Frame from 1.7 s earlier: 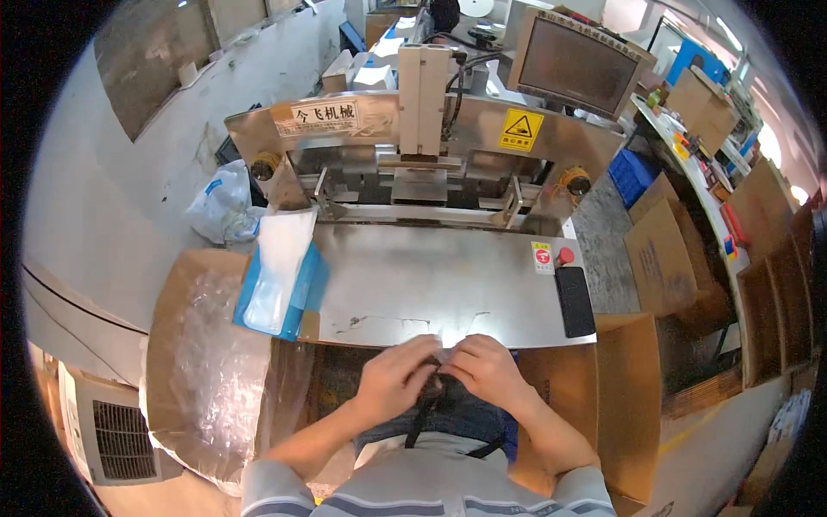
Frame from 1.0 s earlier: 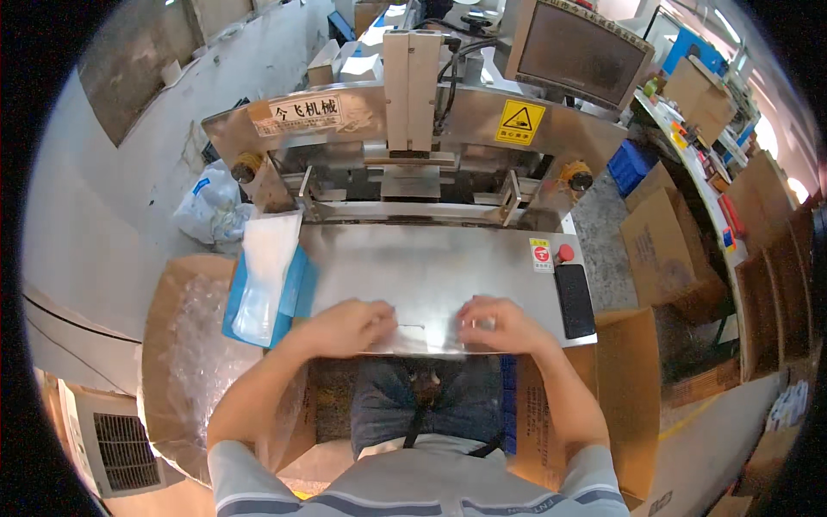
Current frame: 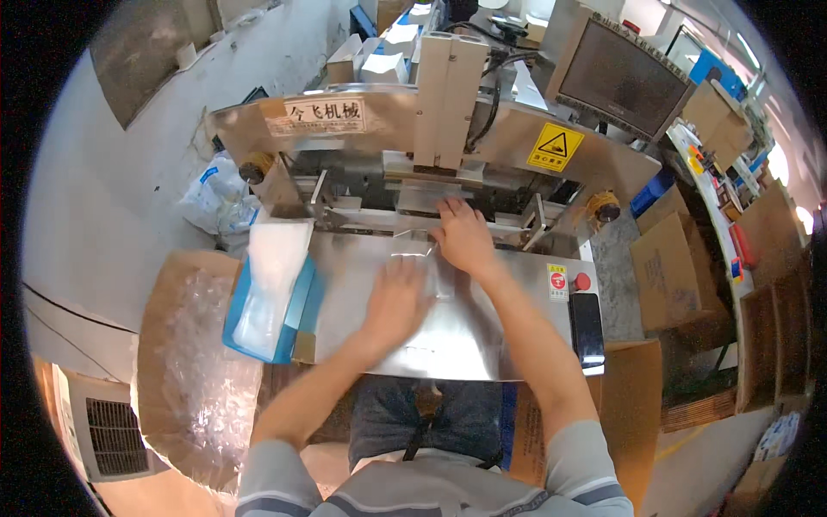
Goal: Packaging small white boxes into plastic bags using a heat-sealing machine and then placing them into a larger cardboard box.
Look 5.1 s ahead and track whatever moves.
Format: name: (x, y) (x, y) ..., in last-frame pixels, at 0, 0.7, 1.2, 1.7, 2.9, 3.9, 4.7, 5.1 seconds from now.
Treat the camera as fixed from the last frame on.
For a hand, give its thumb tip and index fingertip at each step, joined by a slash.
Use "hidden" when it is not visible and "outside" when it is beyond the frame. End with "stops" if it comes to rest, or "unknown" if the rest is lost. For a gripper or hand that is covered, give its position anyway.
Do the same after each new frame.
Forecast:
white tissue pack: hidden hidden (387, 269) (387, 269) (487, 382) (612, 408) hidden hidden
left hand: (431, 294)/(423, 268) (441, 334)/(419, 301) (426, 321)/(384, 287) (423, 322)/(383, 288) (460, 314)/(455, 290) (480, 350)/(483, 315) (509, 356)/(513, 320) (306, 299)/(304, 287)
right hand: (439, 229)/(447, 203) (440, 220)/(447, 195) (439, 205)/(447, 186) (468, 254)/(477, 229) (485, 362)/(485, 317) (596, 415)/(594, 421) (588, 429)/(587, 429) (602, 396)/(603, 388)

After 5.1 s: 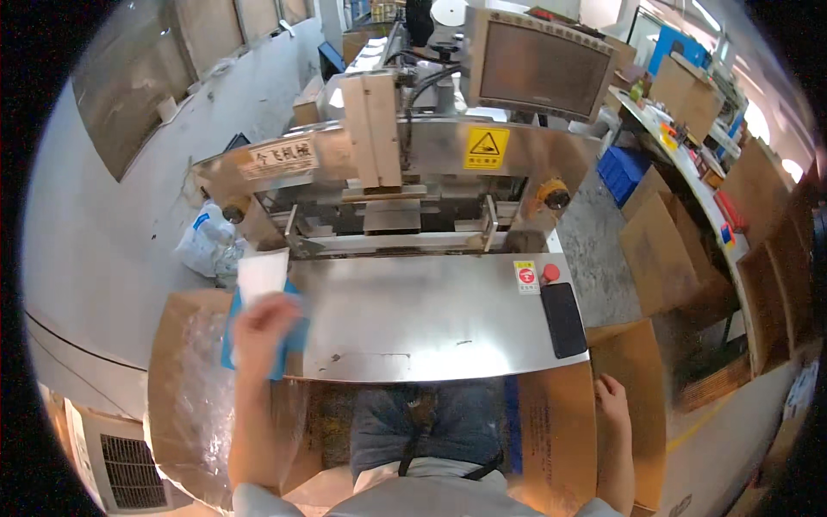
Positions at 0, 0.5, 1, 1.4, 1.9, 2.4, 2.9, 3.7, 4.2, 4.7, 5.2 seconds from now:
clear plastic bag: hidden hidden (264, 304) (421, 369) (423, 411) (427, 390) (408, 365) (392, 276) (397, 265) (398, 261) (398, 255)
left hand: (290, 317)/(288, 307) (239, 299)/(231, 291) (238, 262)/(237, 259) (400, 369)/(408, 357) (412, 397)/(403, 404) (423, 399)/(426, 385) (378, 364)/(378, 358) (383, 219)/(376, 204) (419, 341)/(397, 312) (418, 340)/(395, 313) (401, 332)/(358, 305)
right hand: (600, 385)/(601, 377) (612, 344)/(612, 334) (615, 355)/(614, 343) (438, 366)/(443, 333) (449, 381)/(450, 375) (443, 395)/(444, 387) (449, 377)/(449, 375) (404, 239)/(405, 223) (405, 247)/(410, 223) (405, 234)/(410, 209) (406, 221)/(411, 200)

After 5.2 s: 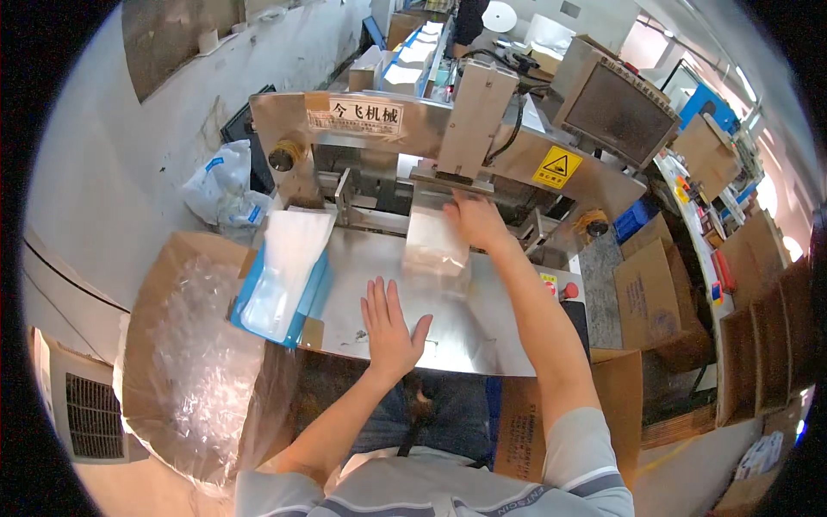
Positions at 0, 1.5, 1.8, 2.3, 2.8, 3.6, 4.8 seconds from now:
white tissue pack: (437, 233) (459, 296) (480, 328) (629, 395) (540, 447) hidden hidden
left hand: (431, 319)/(396, 284) (457, 338)/(464, 307) (459, 291)/(451, 268) (426, 241)/(418, 238) (469, 348)/(474, 316) (478, 353)/(481, 343) (266, 218)/(263, 215)
right hand: (453, 212)/(461, 192) (497, 290)/(486, 287) (504, 331)/(507, 308) (634, 406)/(647, 396) (550, 453)/(547, 456) (569, 403)/(568, 397) (609, 388)/(616, 377)

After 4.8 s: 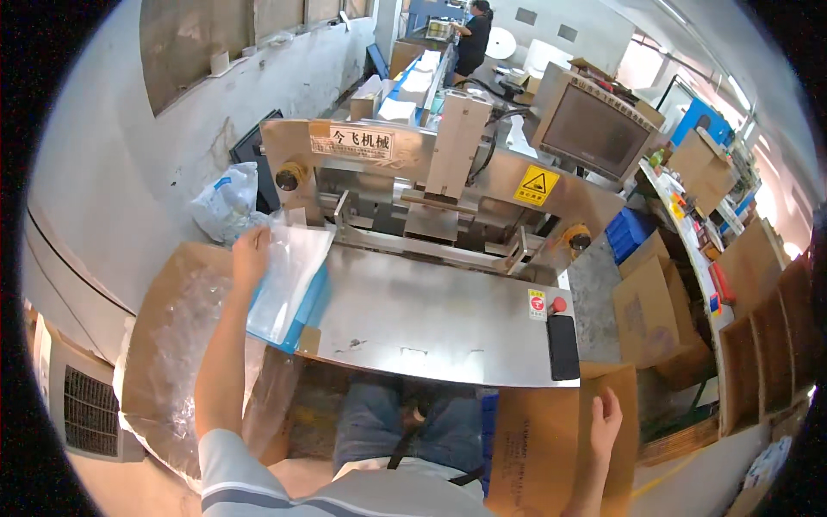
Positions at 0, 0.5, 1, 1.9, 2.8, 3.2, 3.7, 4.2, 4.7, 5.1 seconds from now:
clear plastic bag: (282, 274) (436, 358) (424, 416) (433, 350) (429, 268) (428, 271) (430, 266) hidden hidden hidden
left hand: (273, 233)/(270, 230) (422, 352)/(430, 341) (424, 379)/(416, 378) (413, 325)/(402, 326) (435, 318)/(426, 288) (437, 341)/(423, 311) (431, 340)/(413, 310) (414, 329)/(385, 299) (408, 312)/(381, 288) (419, 247)/(407, 248)
right hand: (601, 400)/(608, 389) (460, 367)/(486, 323) (465, 385)/(473, 381) (474, 335)/(474, 337) (443, 255)/(450, 233) (441, 253)/(448, 230) (445, 239)/(453, 222) (447, 233)/(454, 217) (476, 288)/(482, 274) (454, 264)/(467, 261)

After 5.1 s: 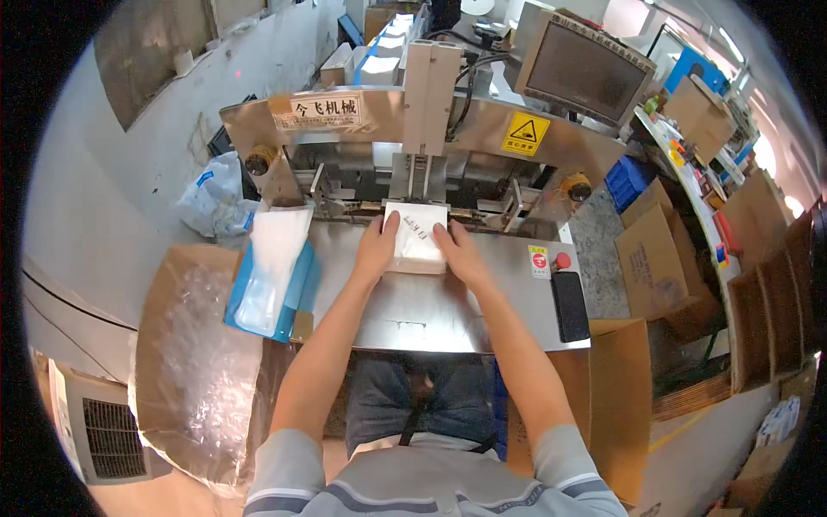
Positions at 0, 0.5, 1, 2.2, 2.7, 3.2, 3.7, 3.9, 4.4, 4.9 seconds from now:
white tissue pack: (415, 238) (442, 279) (477, 294) (441, 300) (457, 342) (481, 334) (490, 319) (494, 320) (521, 326) (538, 324)
left hand: (400, 213)/(389, 216) (389, 233)/(390, 231) (441, 234)/(429, 236) (375, 339)/(365, 311) (446, 306)/(471, 298) (452, 289)/(482, 286) (452, 289)/(482, 292) (457, 289)/(485, 293) (485, 274)/(517, 282) (503, 267)/(517, 271)
right hand: (440, 226)/(455, 221) (448, 306)/(472, 260) (476, 339)/(508, 286) (444, 329)/(499, 267) (471, 362)/(504, 310) (499, 346)/(521, 303) (526, 326)/(530, 295) (527, 330)/(532, 298) (534, 348)/(557, 304) (551, 350)/(577, 309)

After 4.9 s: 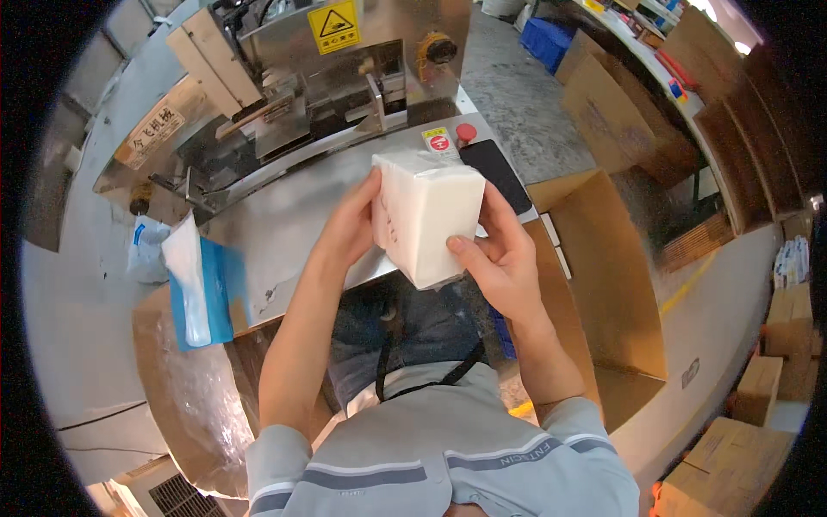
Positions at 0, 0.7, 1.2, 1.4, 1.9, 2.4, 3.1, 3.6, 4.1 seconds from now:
white tissue pack: (426, 217) (490, 222) (523, 237) (539, 234) (559, 237) (582, 296) (536, 319) (566, 316) (552, 306)
left hand: (378, 170)/(404, 167) (472, 230)/(467, 176) (513, 263)/(528, 207) (525, 253)/(543, 198) (521, 227)/(523, 194) (431, 219)/(424, 187) stops
right hand: (456, 242)/(480, 181) (500, 278)/(555, 198) (531, 285)/(568, 229) (545, 274)/(577, 230) (587, 264)/(610, 234) (601, 300)/(601, 304) (547, 318)/(548, 329) (575, 316)/(567, 322) (560, 309)/(550, 314)

